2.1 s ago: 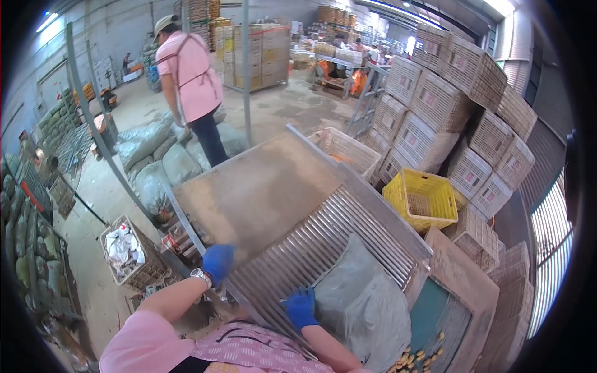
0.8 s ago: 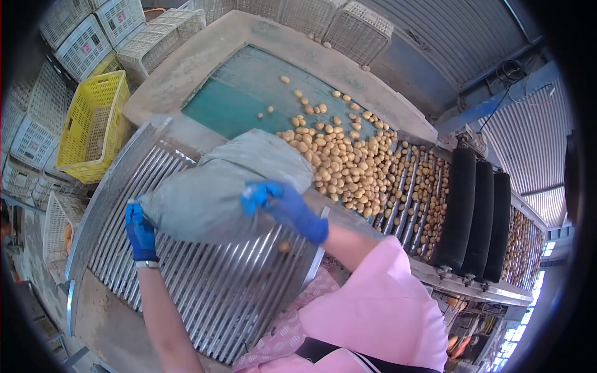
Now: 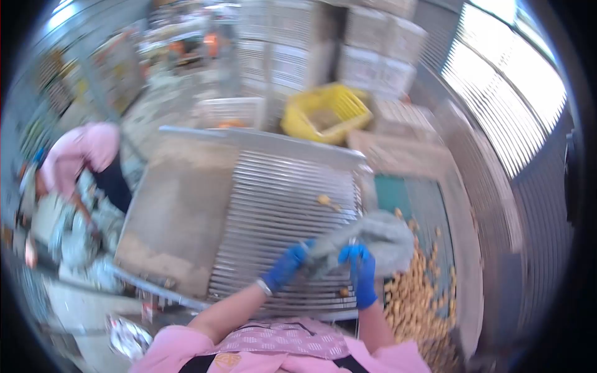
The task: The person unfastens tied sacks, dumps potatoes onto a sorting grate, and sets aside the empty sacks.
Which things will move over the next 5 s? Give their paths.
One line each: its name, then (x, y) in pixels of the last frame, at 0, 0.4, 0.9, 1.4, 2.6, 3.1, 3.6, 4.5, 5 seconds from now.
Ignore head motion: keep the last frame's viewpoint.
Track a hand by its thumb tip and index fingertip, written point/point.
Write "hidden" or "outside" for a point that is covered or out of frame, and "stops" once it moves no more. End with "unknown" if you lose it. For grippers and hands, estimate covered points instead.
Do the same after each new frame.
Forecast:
gray-green woven sack: (364, 242) (363, 273) (365, 266) (385, 244) (270, 279) (141, 299) (124, 337) outside (180, 369)
left hand: (305, 249)/(313, 245) (320, 275)/(326, 273) (353, 251)/(353, 249) (365, 253)/(361, 250) (195, 324)/(198, 314) (141, 334)/(147, 320) (139, 370)/(131, 362) outside (182, 368)/(178, 367)
right hand: (353, 250)/(348, 255) (318, 273)/(320, 273) (378, 258)/(371, 254) (356, 246)/(354, 245) (257, 285)/(260, 274) (170, 347)/(155, 336) (150, 324)/(127, 301) (166, 352)/(151, 342) (211, 315)/(212, 298)

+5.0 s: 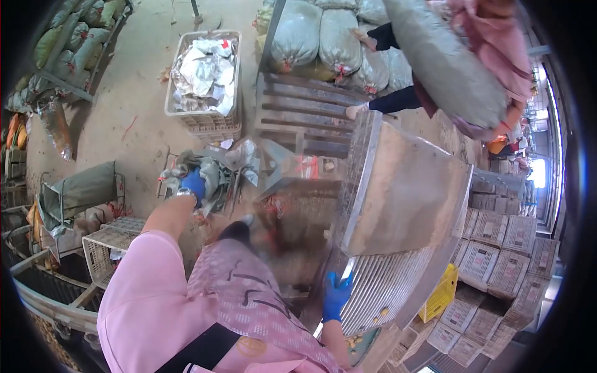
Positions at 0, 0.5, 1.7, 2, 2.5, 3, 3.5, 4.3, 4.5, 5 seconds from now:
gray-green woven sack with red trim: (446, 65) (446, 65) (446, 65) (446, 65) (446, 65) (446, 65) (446, 65) (411, 283) (416, 282) (413, 289)
red tie string: hidden hidden hidden (386, 341) (391, 341) (383, 327) (385, 318) (394, 315) stops
left hand: (201, 183)/(199, 172) (204, 176)/(202, 174) (199, 175)/(195, 175) (355, 301)/(362, 291) (344, 302)/(349, 296) (363, 331)/(365, 324) (381, 321)/(374, 324) (400, 321)/(396, 322) (402, 323)/(398, 327) (405, 322)/(401, 325)
right hand: (329, 278)/(346, 274) (337, 281)/(354, 286) (329, 280)/(345, 272) (323, 307)/(330, 293) (374, 329)/(375, 323) (378, 321)/(373, 315) (367, 320)/(364, 314) (384, 311)/(383, 303) (385, 306)/(385, 301) (389, 308)/(390, 309)

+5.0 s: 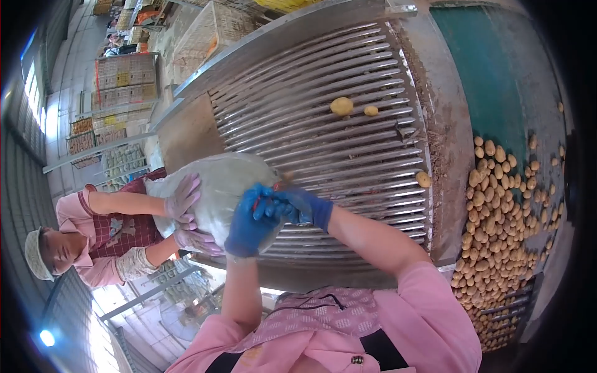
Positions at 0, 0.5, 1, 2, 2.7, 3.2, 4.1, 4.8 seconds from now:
red tie string: (274, 189) (291, 193) (286, 197) (271, 205) hidden hidden hidden hidden
white paper scrap: hidden hidden hidden hidden (348, 242) hidden hidden (254, 297)
left hand: (254, 188)/(265, 191) (251, 184)/(267, 183) (256, 205)/(253, 184) (282, 245)/(278, 238) (271, 271)/(270, 264) (270, 270)/(266, 265) (275, 267)/(274, 260) (243, 296)/(249, 289)
right hand: (275, 194)/(272, 199) (327, 205)/(329, 223) (284, 220)/(291, 204) (275, 238)/(272, 217) (354, 169)/(359, 152) (417, 225)/(424, 211) (369, 207)/(369, 199) (311, 220)/(319, 206)

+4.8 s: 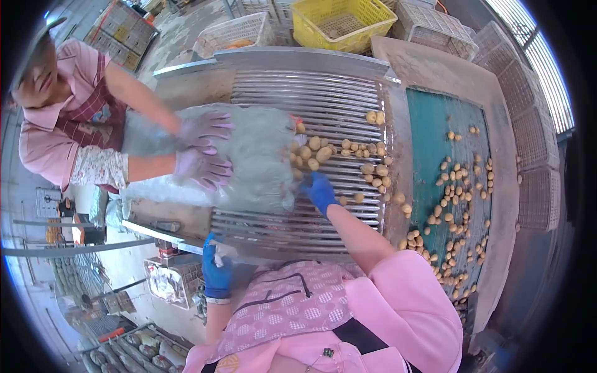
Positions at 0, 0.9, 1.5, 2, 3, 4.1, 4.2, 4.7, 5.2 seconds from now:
gray-green woven sack with red trim: (224, 157) (224, 157) (224, 157) (224, 157) (224, 157) (224, 157) (224, 157) (224, 157) (172, 184)
white paper scrap: (222, 252) (247, 230) (184, 254) (207, 268) (213, 290) outside outside hidden hidden
white paper scrap: hidden (256, 252) (204, 262) (227, 274) (237, 295) (279, 371) (279, 371) hidden hidden
left hand: (211, 247)/(218, 241) (250, 239)/(253, 231) (187, 259)/(190, 252) (210, 275)/(211, 267) (218, 294)/(222, 285) outside outside (179, 328)/(177, 321) (193, 241)/(205, 244)
right hand: (299, 187)/(306, 181) (299, 174)/(299, 173) (327, 145)/(327, 141) (304, 162)/(305, 154) (343, 166)/(347, 155) (252, 261)/(252, 243) (255, 257)/(256, 239) (237, 268)/(242, 259) (218, 234)/(217, 231)

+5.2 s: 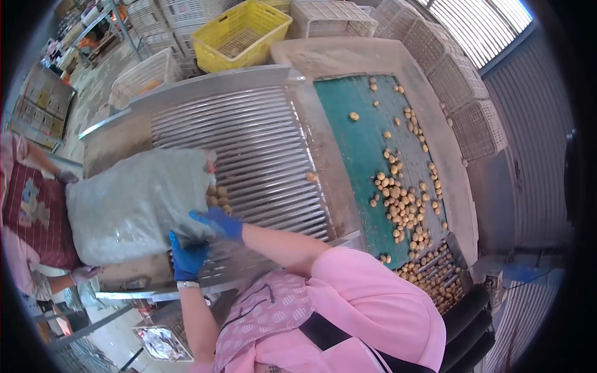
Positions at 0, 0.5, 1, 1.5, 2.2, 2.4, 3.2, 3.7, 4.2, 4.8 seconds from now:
gray-green woven sack with red trim: (142, 205) (189, 208) (277, 173) (279, 166) (279, 166) (279, 166) (279, 166) (282, 164) (283, 165) (306, 155)
left hand: (179, 239)/(190, 234) (240, 246)/(241, 252) (256, 208)/(254, 196) (224, 236)/(216, 220) unknown
right hand: (196, 214)/(194, 215) (274, 230)/(270, 220) (359, 210)/(363, 200) (290, 244)/(294, 243) (293, 218)/(297, 219) (292, 217)/(296, 217) (268, 232)/(264, 226) (217, 226)/(219, 222) (213, 243)/(217, 243) (315, 171)/(312, 181)

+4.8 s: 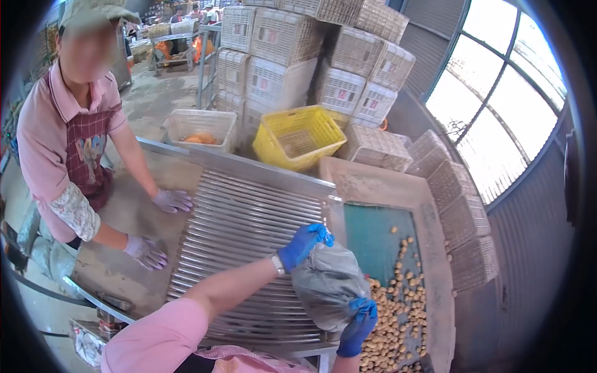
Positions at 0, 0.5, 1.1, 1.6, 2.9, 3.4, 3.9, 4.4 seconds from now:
gray-green woven sack with red trim: (328, 283) (307, 281) (316, 289) (314, 290) (291, 293) (288, 299) (293, 302) (294, 302)
left hand: (324, 235)/(323, 241) (199, 265)/(207, 266) (278, 286)/(288, 276) (259, 300)/(262, 300) (241, 310)/(239, 307) (242, 311)/(241, 306) (249, 312)/(247, 304) (245, 314)/(244, 307)
right hand: (366, 304)/(358, 310) (254, 291)/(254, 277) (330, 309)/(323, 299) (308, 311)/(301, 305) (366, 330)/(353, 329) (379, 299)/(370, 299) (389, 279)/(389, 279) (370, 302)/(362, 305)

